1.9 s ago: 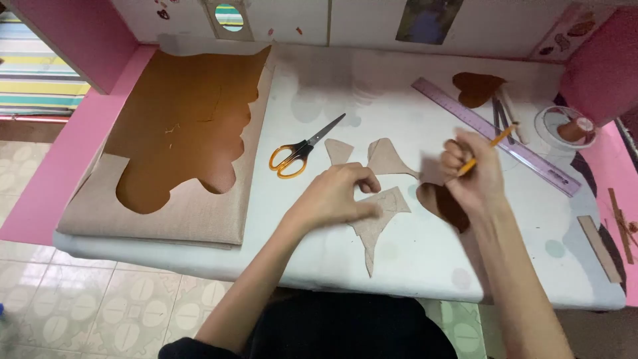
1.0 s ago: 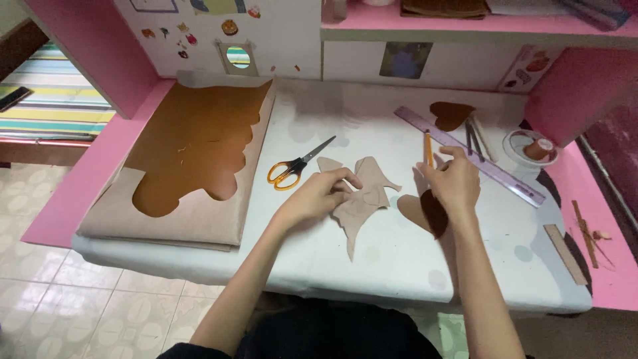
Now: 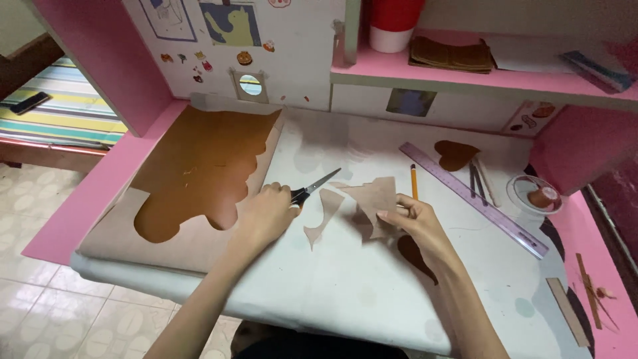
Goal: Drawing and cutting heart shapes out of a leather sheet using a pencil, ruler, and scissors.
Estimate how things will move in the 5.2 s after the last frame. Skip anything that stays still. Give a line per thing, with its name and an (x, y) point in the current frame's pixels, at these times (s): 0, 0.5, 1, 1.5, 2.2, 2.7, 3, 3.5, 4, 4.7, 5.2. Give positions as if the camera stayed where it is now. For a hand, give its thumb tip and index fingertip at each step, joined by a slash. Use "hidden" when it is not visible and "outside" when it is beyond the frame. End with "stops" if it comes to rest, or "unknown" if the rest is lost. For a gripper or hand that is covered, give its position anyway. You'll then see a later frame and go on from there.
orange-handled scissors: (302, 193) (313, 170) (353, 179) (360, 177) (359, 178) (360, 182) (360, 183) (362, 178) (361, 179) (356, 180) (362, 179)
beige leather scrap with drawn hearts: (375, 199) (383, 165) (397, 142) (381, 152) (380, 152) (383, 151) (385, 153) (381, 152) (378, 162) (375, 158) (380, 159)
left hand: (296, 214)/(283, 203) (306, 196)/(292, 197) (359, 212)/(351, 204) (355, 209)/(343, 213) (355, 212)/(351, 209) (347, 213)/(349, 212) (344, 212)/(348, 207) (355, 210)/(348, 188) (353, 209)/(350, 192) (354, 209)/(355, 209) (362, 209)/(356, 206)
right hand: (378, 213)/(376, 209) (378, 174)/(382, 171) (396, 141)/(397, 140) (386, 153)/(383, 156) (380, 153)/(380, 154) (382, 152)/(382, 152) (388, 152)/(387, 153) (375, 157)/(377, 157) (382, 167)/(383, 166) (373, 175)/(379, 155) (375, 162)/(379, 169)

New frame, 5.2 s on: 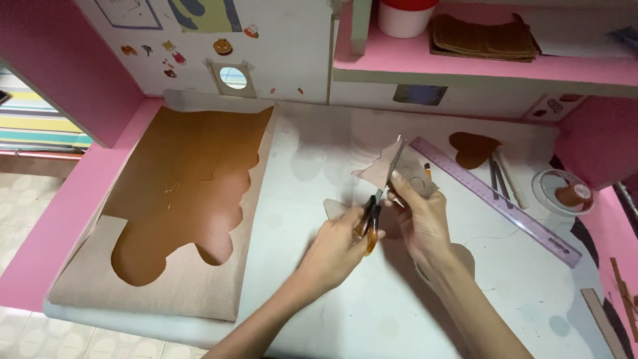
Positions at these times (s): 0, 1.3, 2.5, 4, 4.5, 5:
beige leather scrap with drawn hearts: (397, 171) (387, 177) (399, 173) (407, 170) (410, 166) (410, 158)
left hand: (379, 233)/(370, 227) (374, 231)/(367, 222) (359, 234)/(360, 210) stops
right hand: (391, 175)/(395, 182) (379, 181)/(381, 173) (393, 183)/(392, 180) (392, 177)/(398, 174) (399, 177)/(403, 175) (408, 168)/(408, 162)

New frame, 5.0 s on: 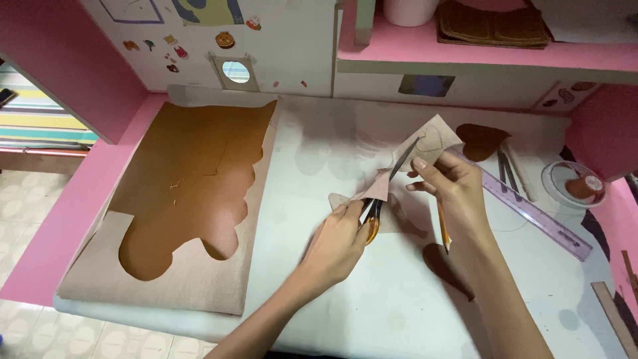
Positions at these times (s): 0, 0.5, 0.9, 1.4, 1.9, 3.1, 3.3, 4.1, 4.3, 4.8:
right hand: (414, 161)/(414, 155) (414, 161)/(411, 154) (403, 169)/(405, 161) (404, 175)/(408, 163) (406, 174)/(408, 160) (411, 177)/(409, 166) (418, 180)/(412, 171) (414, 176)/(412, 172) (413, 176)/(412, 175) (404, 170)/(402, 171)

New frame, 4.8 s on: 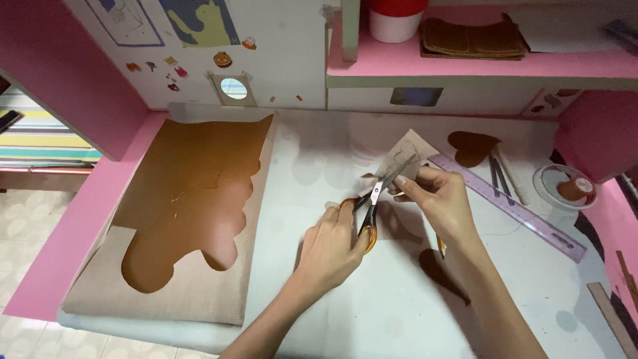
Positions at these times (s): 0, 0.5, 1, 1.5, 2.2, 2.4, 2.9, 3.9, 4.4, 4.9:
left hand: (367, 233)/(350, 207) (362, 230)/(347, 207) (362, 230)/(353, 208) (358, 227)/(353, 208) (368, 231)/(361, 229) (370, 229)/(361, 228) (371, 230)/(364, 198) (368, 232)/(350, 202) (380, 230)/(376, 236) (369, 236)/(356, 209)
right hand: (395, 179)/(393, 180) (382, 181)/(391, 190) (380, 177)/(387, 188) (380, 178)/(391, 193) (390, 184)/(395, 195) (388, 187)/(404, 204) (382, 187)/(396, 202) (388, 188)/(393, 197) (388, 184)/(396, 197) (392, 182)/(397, 193)

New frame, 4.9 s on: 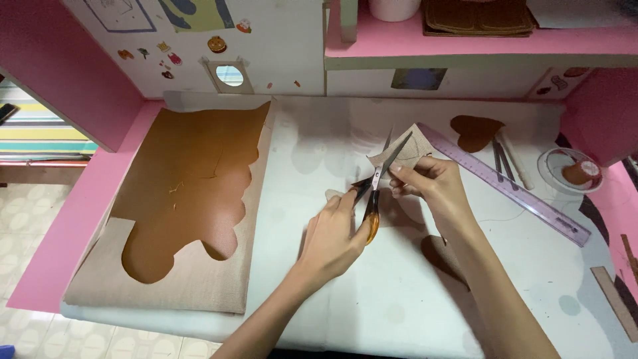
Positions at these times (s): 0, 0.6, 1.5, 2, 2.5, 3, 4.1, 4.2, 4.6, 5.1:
beige leather scrap with drawn hearts: (402, 153) (403, 153) (406, 150) (398, 146) (398, 147) (390, 147) (388, 150) (388, 149) (388, 151) (383, 153)
left hand: (369, 223)/(356, 195) (367, 223)/(362, 198) (364, 222)/(363, 207) (379, 222)/(370, 208) (371, 219)/(367, 210) (364, 220)/(361, 218) (366, 224)/(359, 210) stops
right hand: (393, 168)/(397, 179) (390, 166)/(400, 180) (408, 158)/(406, 160) (392, 162)/(400, 169) (388, 164)/(399, 174) (401, 163)/(405, 165) (394, 166)/(395, 166) (393, 167)/(396, 166) (397, 165)/(398, 163) (398, 166)/(402, 164)

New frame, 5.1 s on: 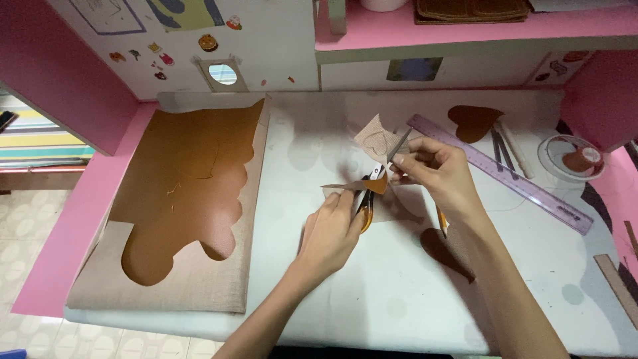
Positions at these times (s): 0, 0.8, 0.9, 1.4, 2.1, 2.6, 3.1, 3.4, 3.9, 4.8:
beige leather scrap with drawn hearts: (378, 147) (376, 158) (375, 158) (374, 162) (377, 167) (381, 170) (384, 171) (386, 172) (411, 179) (355, 177)
small leather heart: hidden hidden hidden hidden hidden hidden hidden hidden (408, 153) (440, 230)
left hand: (360, 213)/(354, 206) (372, 215)/(357, 186) (370, 217)/(355, 189) (362, 217)/(354, 192) (362, 216)/(354, 201) (363, 213)/(357, 207) (361, 213)/(358, 213) (361, 213)/(357, 216) (358, 216)/(357, 224) (368, 208)/(345, 223)
right hand: (393, 159)/(398, 157) (396, 159)/(396, 158) (396, 161)/(395, 160) (396, 161)/(398, 159) (401, 153)/(398, 156) (406, 151)/(400, 155) (406, 150)/(399, 155) (406, 152)/(400, 156) (415, 150)/(406, 152) (440, 207)/(429, 208)

